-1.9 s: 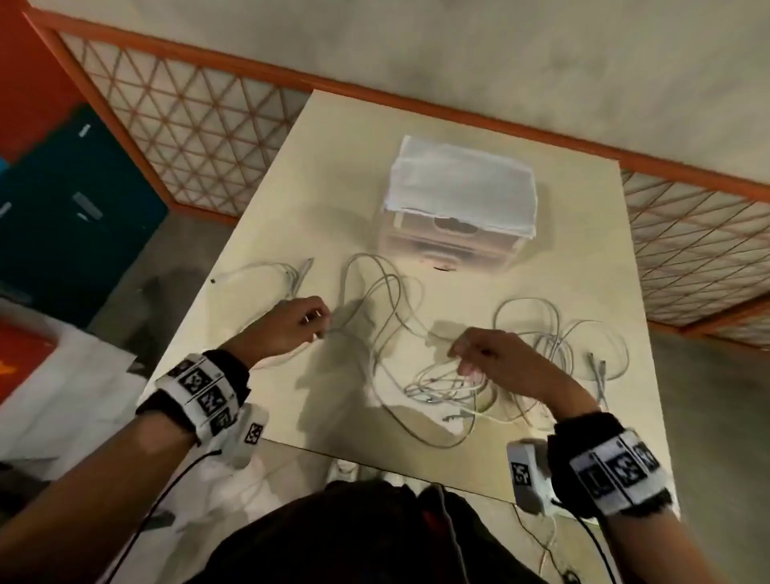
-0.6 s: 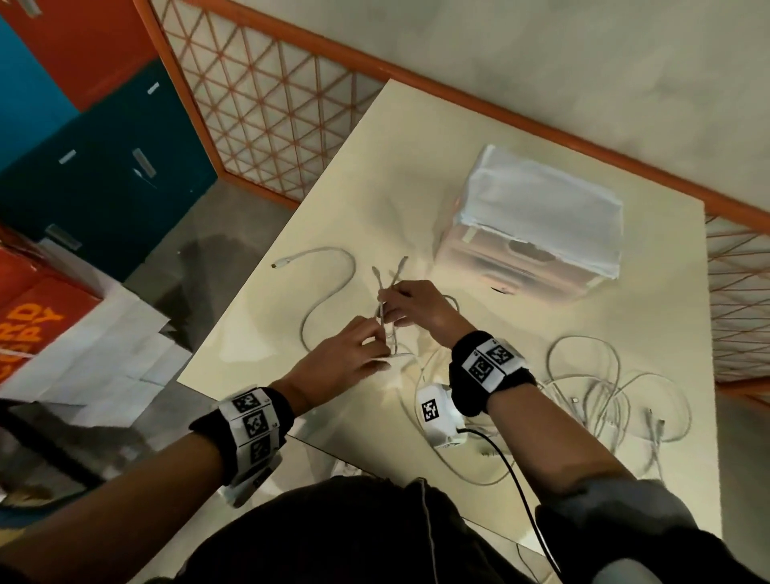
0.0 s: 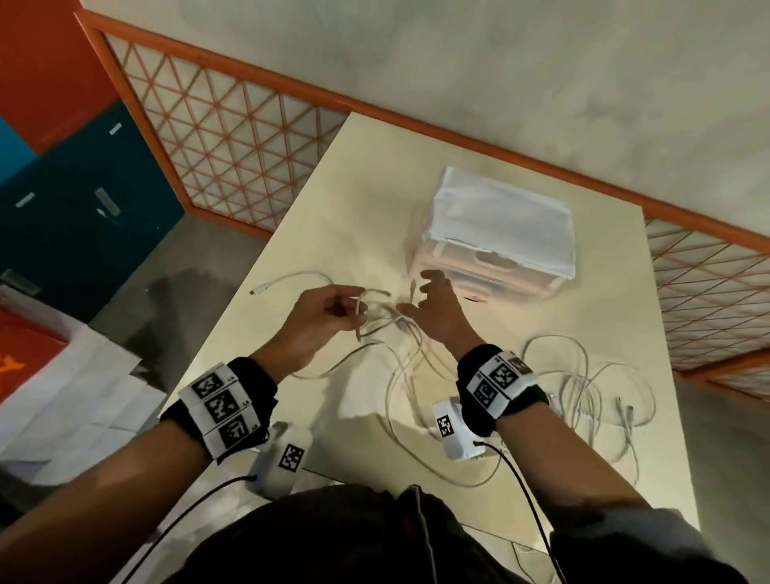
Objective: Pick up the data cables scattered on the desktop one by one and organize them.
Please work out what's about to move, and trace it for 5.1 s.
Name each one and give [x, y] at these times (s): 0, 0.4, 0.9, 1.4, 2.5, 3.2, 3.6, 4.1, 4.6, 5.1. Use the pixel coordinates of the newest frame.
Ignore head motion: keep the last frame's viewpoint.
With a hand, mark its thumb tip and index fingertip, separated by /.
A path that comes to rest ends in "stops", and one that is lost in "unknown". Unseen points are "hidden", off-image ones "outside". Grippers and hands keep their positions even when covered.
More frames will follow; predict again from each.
bunch of white data cables: [379, 317] [375, 295] [429, 316] [448, 281] [475, 364] [463, 389] [384, 356] [369, 350] [392, 338] [387, 335]
left hand: [361, 321]/[362, 295] [358, 227]/[360, 236] [430, 327]/[416, 317] [322, 189]/[326, 214] [421, 241]/[417, 260] [404, 389]/[404, 384] [385, 334]/[400, 331] [363, 321]/[373, 321] [335, 237]/[349, 259] [342, 224]/[350, 252]
right hand: [398, 306]/[417, 282] [381, 339]/[379, 355] [437, 297]/[437, 294] [495, 367]/[484, 381] [519, 332]/[511, 346] [566, 417]/[551, 410] [443, 317]/[439, 318] [412, 305]/[411, 302] [461, 327]/[475, 363] [399, 373]/[416, 370]

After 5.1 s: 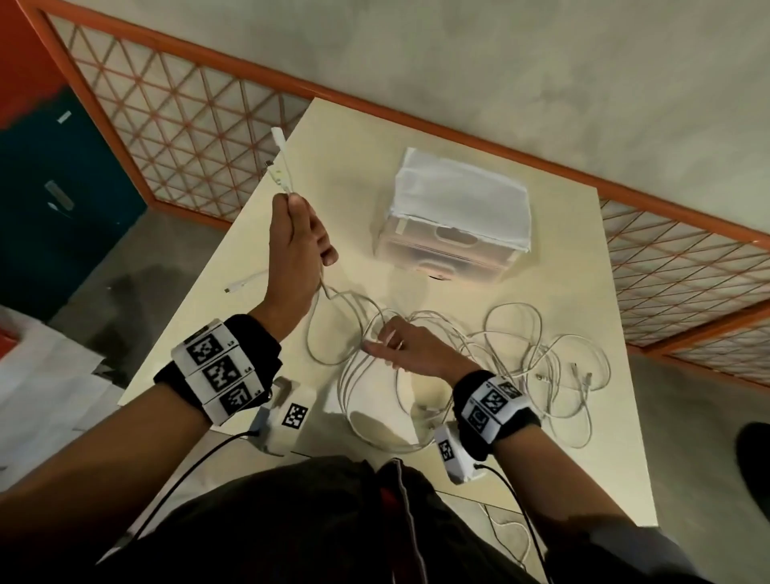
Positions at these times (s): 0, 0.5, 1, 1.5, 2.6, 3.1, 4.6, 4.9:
bunch of white data cables: [349, 307] [376, 320] [395, 320] [430, 328] [286, 351] [271, 339] [380, 328] [381, 327]
white data cable: [250, 278] [250, 278] [250, 278] [250, 278] [222, 301] [242, 267] hidden hidden
left hand: [297, 195]/[305, 222] [377, 272]/[380, 279] [281, 192]/[283, 222] [315, 241]/[296, 267] [208, 300]/[209, 331] [225, 309]/[227, 335] [375, 291]/[394, 308] [379, 278]/[397, 292]
right hand: [364, 346]/[382, 345] [388, 290]/[397, 277] [485, 351]/[488, 363] [593, 242]/[573, 244] [328, 309]/[328, 307] [317, 293]/[323, 291] [416, 263]/[421, 259] [396, 273]/[401, 260]

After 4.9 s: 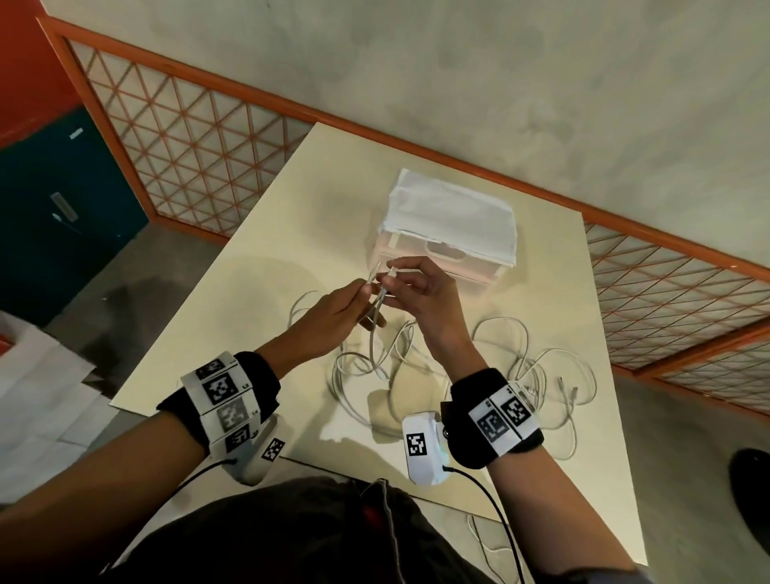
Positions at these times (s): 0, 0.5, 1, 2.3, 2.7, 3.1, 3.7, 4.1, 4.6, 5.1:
bunch of white data cables: [371, 331] [370, 331] [352, 315] [378, 280] [375, 327] [392, 271] [389, 319] [418, 322] [429, 278] [395, 435]
left hand: [369, 284]/[386, 299] [373, 282]/[388, 308] [353, 222]/[362, 253] [303, 244]/[295, 259] [382, 270]/[383, 290] [352, 217]/[341, 251] [332, 227]/[333, 236] [417, 257]/[405, 281] [386, 239]/[357, 262] [357, 410]/[333, 400]
right hand: [386, 280]/[391, 268] [380, 281]/[383, 269] [329, 354]/[328, 346] [423, 331]/[428, 363] [395, 317]/[395, 354] [424, 324]/[436, 339] [459, 291]/[466, 330] [438, 279]/[453, 307] [477, 347]/[490, 373] [469, 447]/[487, 463]

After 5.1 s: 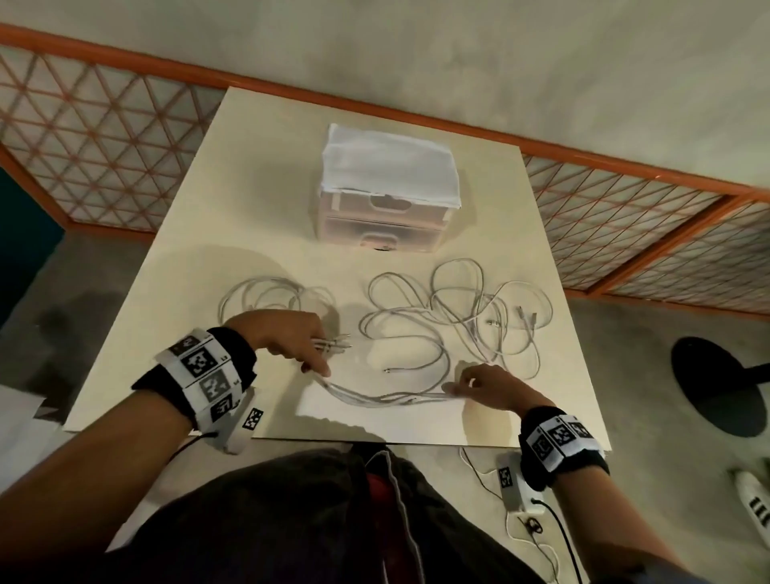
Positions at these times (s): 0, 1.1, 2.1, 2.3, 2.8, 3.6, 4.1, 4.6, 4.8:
bunch of white data cables: [373, 391] [328, 328] [323, 304] [318, 290] [319, 282] [333, 284] [361, 283] [380, 288] [382, 292]
long white data cable: [481, 311] [486, 297] [482, 263] [482, 265] [466, 283] [451, 287] [456, 262] [420, 283] [422, 283]
left hand: [329, 376]/[303, 371] [354, 261]/[340, 274] [357, 243]/[354, 250] [312, 201]/[312, 226] [292, 201]/[279, 192] [278, 162]/[285, 180] [350, 210]/[346, 219] [387, 222]/[381, 243] [381, 245]/[376, 260]
right hand: [445, 387]/[464, 397] [369, 268]/[372, 264] [367, 225]/[366, 246] [383, 237]/[380, 266] [434, 261]/[434, 278] [461, 276]/[459, 280] [436, 218]/[425, 211] [428, 270]/[428, 271] [453, 251]/[432, 247]

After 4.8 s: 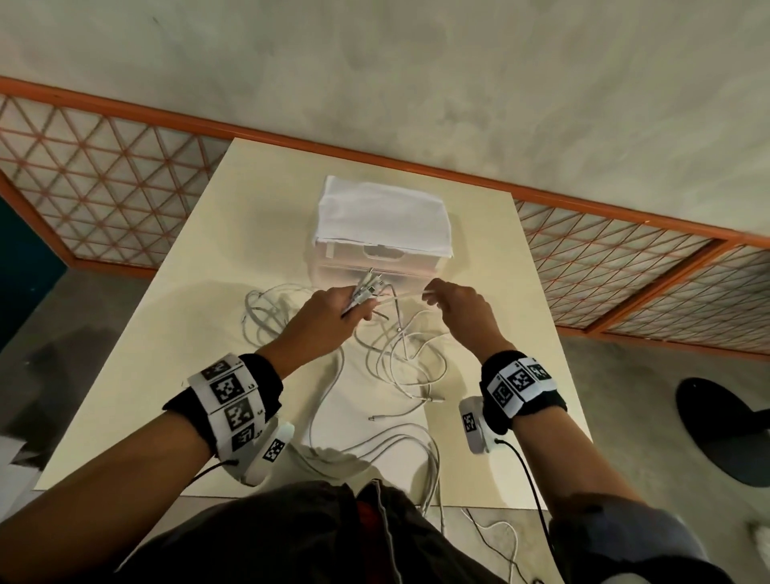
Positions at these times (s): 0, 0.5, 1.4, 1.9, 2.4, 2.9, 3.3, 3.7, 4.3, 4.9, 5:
bunch of white data cables: [373, 343] [371, 365] [355, 389] [355, 363] [362, 351] [348, 347] [342, 351] [352, 348] [344, 345] [356, 348] [357, 347]
left hand: [372, 298]/[367, 312] [349, 394]/[332, 397] [365, 377]/[353, 382] [384, 314]/[379, 311] [383, 277]/[387, 304] [315, 228]/[327, 256] [306, 216]/[306, 245] [363, 274]/[361, 294] [273, 242]/[269, 258] [382, 298]/[368, 308] [386, 318]/[369, 314]
right hand: [445, 301]/[423, 296] [446, 389]/[447, 389] [421, 369]/[413, 369] [386, 240]/[397, 248] [379, 249]/[390, 254] [389, 314]/[396, 332] [429, 317]/[418, 332] [376, 296]/[373, 310] [435, 317]/[417, 302] [420, 299]/[408, 306] [416, 296]/[405, 300]

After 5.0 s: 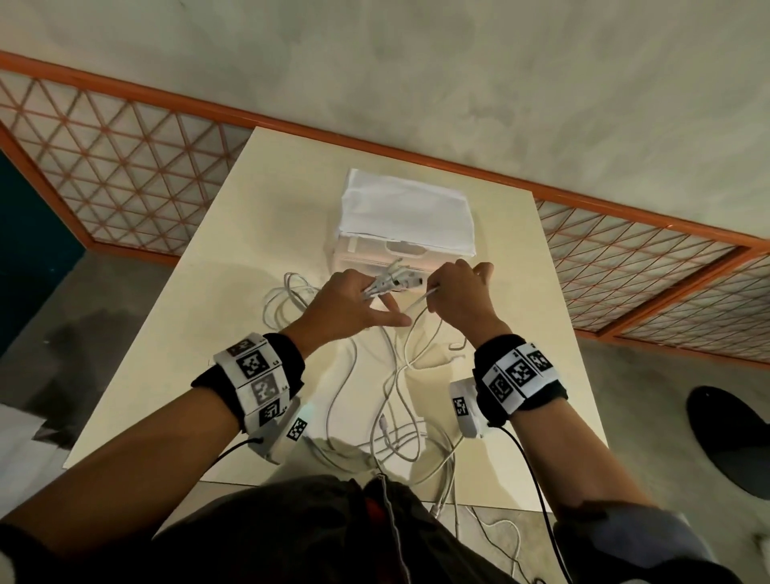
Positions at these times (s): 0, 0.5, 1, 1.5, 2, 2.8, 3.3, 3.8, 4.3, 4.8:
bunch of white data cables: [379, 343] [369, 348] [365, 345] [367, 343] [360, 333] [351, 349] [345, 356] [350, 335] [344, 312] [343, 289]
left hand: [412, 316]/[393, 311] [357, 240]/[343, 247] [325, 236]/[312, 243] [375, 269]/[370, 262] [341, 245]/[335, 266] [363, 302]/[345, 313] [373, 318]/[348, 314] [377, 276]/[377, 283] [351, 210]/[352, 259] [294, 180]/[282, 227]
right hand: [439, 294]/[427, 298] [463, 314]/[459, 326] [476, 313]/[475, 313] [439, 296]/[435, 302] [497, 304]/[487, 306] [457, 331]/[446, 327] [398, 337]/[393, 336] [376, 248]/[388, 266] [321, 321]/[331, 274] [368, 296]/[377, 290]

